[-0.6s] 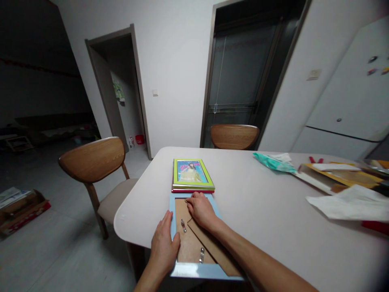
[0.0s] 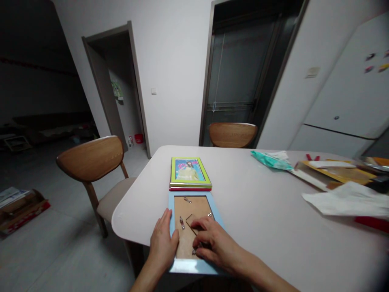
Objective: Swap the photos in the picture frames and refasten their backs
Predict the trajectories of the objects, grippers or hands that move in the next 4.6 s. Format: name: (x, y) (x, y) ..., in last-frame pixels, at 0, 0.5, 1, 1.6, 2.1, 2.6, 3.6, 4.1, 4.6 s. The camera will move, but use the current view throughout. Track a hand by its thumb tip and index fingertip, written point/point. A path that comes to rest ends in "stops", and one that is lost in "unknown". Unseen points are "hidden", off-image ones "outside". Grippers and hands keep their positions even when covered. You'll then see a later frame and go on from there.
light blue picture frame: (197, 230) (200, 233) (203, 232) (204, 233) (226, 231) (223, 232) (220, 236) stops
brown backing board with stand: (195, 229) (199, 226) (152, 222) (146, 223) stops
pink portrait photo with cream paper insert: hidden hidden (197, 226) (197, 226) (210, 215) (182, 225) (173, 199) (216, 224) (217, 225)
left hand: (174, 231)/(171, 211) (180, 224)/(177, 214) (140, 214)/(139, 220) (181, 245)/(178, 221) (225, 256)/(214, 212) (164, 240)/(157, 224) (167, 222)/(171, 210) (188, 229)/(184, 215) (210, 270)/(211, 243)
right hand: (198, 252)/(192, 246) (203, 229)/(194, 218) (214, 216)/(211, 205) (220, 215)/(215, 201) (228, 204)/(222, 191) (240, 217)/(237, 207) (194, 214)/(189, 208) (226, 206)/(218, 202) (225, 206)/(220, 197)

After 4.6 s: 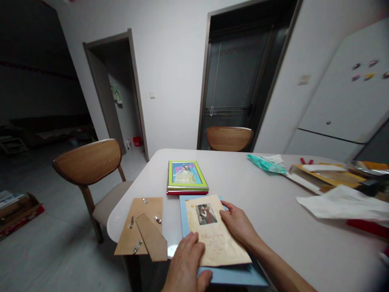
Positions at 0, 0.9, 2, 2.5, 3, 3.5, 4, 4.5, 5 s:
light blue picture frame: (214, 242) (214, 242) (208, 232) (203, 232) stops
brown backing board with stand: (143, 226) (142, 228) (207, 231) (203, 230) (204, 229) (205, 227) (205, 229) (202, 230) (204, 215)
left hand: (205, 275)/(207, 248) (129, 254)/(132, 232) (202, 267)/(202, 248) (203, 284)/(199, 259) (199, 284)/(198, 252) (200, 282)/(199, 257) (199, 281)/(198, 247) (199, 281)/(198, 249) (201, 284)/(198, 247)
right hand: (221, 210)/(217, 201) (166, 236)/(165, 221) (230, 252)/(219, 241) (221, 233)/(216, 226) (219, 220)/(216, 221) (220, 221)/(217, 223) (220, 222)/(219, 225) (204, 223)/(200, 225) (187, 229)/(187, 235)

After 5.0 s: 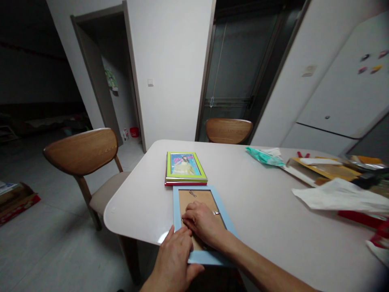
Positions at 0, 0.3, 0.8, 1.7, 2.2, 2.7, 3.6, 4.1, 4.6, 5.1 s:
light blue picture frame: (204, 221) (204, 223) (203, 222) (201, 221) (211, 212) (234, 203) (240, 198) (246, 201) stops
brown backing board with stand: (205, 207) (200, 228) (202, 223) (200, 219) (211, 211) (235, 203) hidden hidden hidden hidden
pink portrait photo with cream paper insert: hidden hidden hidden hidden hidden (235, 199) (238, 197) (247, 200) stops
lime green picture frame: (185, 165) (185, 165) (185, 165) (185, 165) (185, 165) (185, 165) (185, 165) (186, 166) (203, 177) (190, 229)
yellow dress photo with white paper insert: (185, 165) (185, 165) (185, 165) (185, 165) (185, 165) (185, 165) (185, 165) (186, 165) (199, 175) hidden
left hand: (198, 271)/(196, 237) (198, 272)/(195, 237) (198, 269)/(196, 234) (194, 266)/(194, 235) (212, 259)/(208, 248) (219, 216)/(203, 194) (188, 193)/(187, 179) (178, 193)/(176, 179) (190, 193)/(184, 176) (169, 220)/(163, 199)
right hand: (185, 220)/(185, 225) (189, 206)/(188, 209) (191, 190)/(193, 192) (213, 251)/(199, 249) (235, 210)/(221, 204) (259, 198)/(257, 185) (238, 184)/(234, 178) (207, 174)/(206, 173) (217, 185)/(211, 179) (185, 272)/(174, 257)

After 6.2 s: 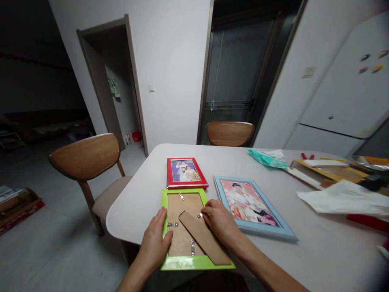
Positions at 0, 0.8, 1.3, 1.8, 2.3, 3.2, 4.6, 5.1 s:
lime green picture frame: (191, 226) (188, 226) (187, 225) (189, 225) (189, 226) (190, 235) (196, 235) (195, 232)
brown backing board with stand: (191, 225) (187, 224) (183, 225) (186, 225) (184, 223) (184, 229) (124, 220) (124, 220)
yellow dress photo with white paper insert: hidden hidden hidden hidden hidden hidden (191, 215) (155, 223)
left hand: (168, 231)/(167, 209) (167, 230)/(166, 210) (167, 232)/(166, 209) (166, 230)/(167, 208) (166, 230)/(166, 209) (172, 224)/(167, 207) (204, 252)/(203, 217) (138, 235)/(133, 219)
right hand: (204, 211)/(202, 217) (171, 221)/(172, 223) (178, 203)/(177, 205) (180, 196)/(178, 198) (194, 252)/(188, 250) (197, 231)/(188, 217) (212, 205)/(214, 186) (215, 214)/(212, 202)

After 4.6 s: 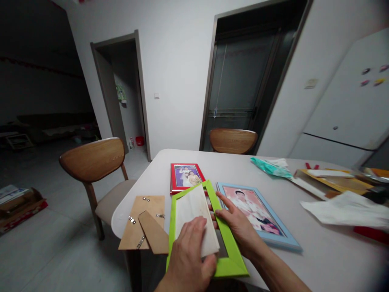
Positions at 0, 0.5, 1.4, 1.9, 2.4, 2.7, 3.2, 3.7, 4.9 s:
brown backing board with stand: (145, 223) (145, 223) (145, 223) (145, 223) (145, 223) (145, 223) (145, 223) (144, 219) (198, 227)
yellow dress photo with white paper insert: (196, 217) (160, 225) (168, 227) (163, 213) (194, 213) (205, 230) (199, 226) (195, 229) hidden
left hand: (208, 255)/(207, 221) (143, 236)/(139, 220) (152, 261)/(166, 234) (154, 235)/(162, 220) (179, 224)/(179, 214) (181, 245)/(178, 223) (184, 256)/(188, 237) (153, 249)/(157, 225) (188, 259)/(190, 237)
right hand: (216, 209)/(217, 192) (219, 220)/(216, 208) (216, 222)/(214, 215) (213, 221)/(209, 210) (213, 209)/(206, 202) (216, 214)/(207, 198) (209, 210)/(202, 204) (198, 216)/(194, 208) (220, 254)/(208, 238)

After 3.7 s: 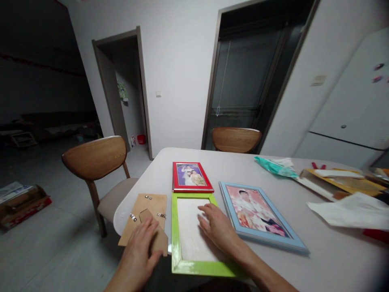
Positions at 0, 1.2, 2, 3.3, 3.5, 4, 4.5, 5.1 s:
brown backing board with stand: (146, 218) (205, 226) (203, 224) (205, 224) (203, 224) (200, 224) (198, 229) (200, 228)
left hand: (156, 249)/(159, 225) (191, 259)/(193, 237) (195, 279)/(191, 258) (193, 276)/(192, 257) (192, 276)/(191, 254) (194, 277)/(193, 252) (193, 279)/(192, 249) (194, 281)/(193, 245)
right hand: (202, 216)/(197, 208) (224, 256)/(212, 239) (214, 214)/(210, 217) (211, 254)/(198, 255) (198, 233)/(189, 230) (184, 223)/(182, 230) (190, 203)/(189, 206) (193, 198)/(192, 200)

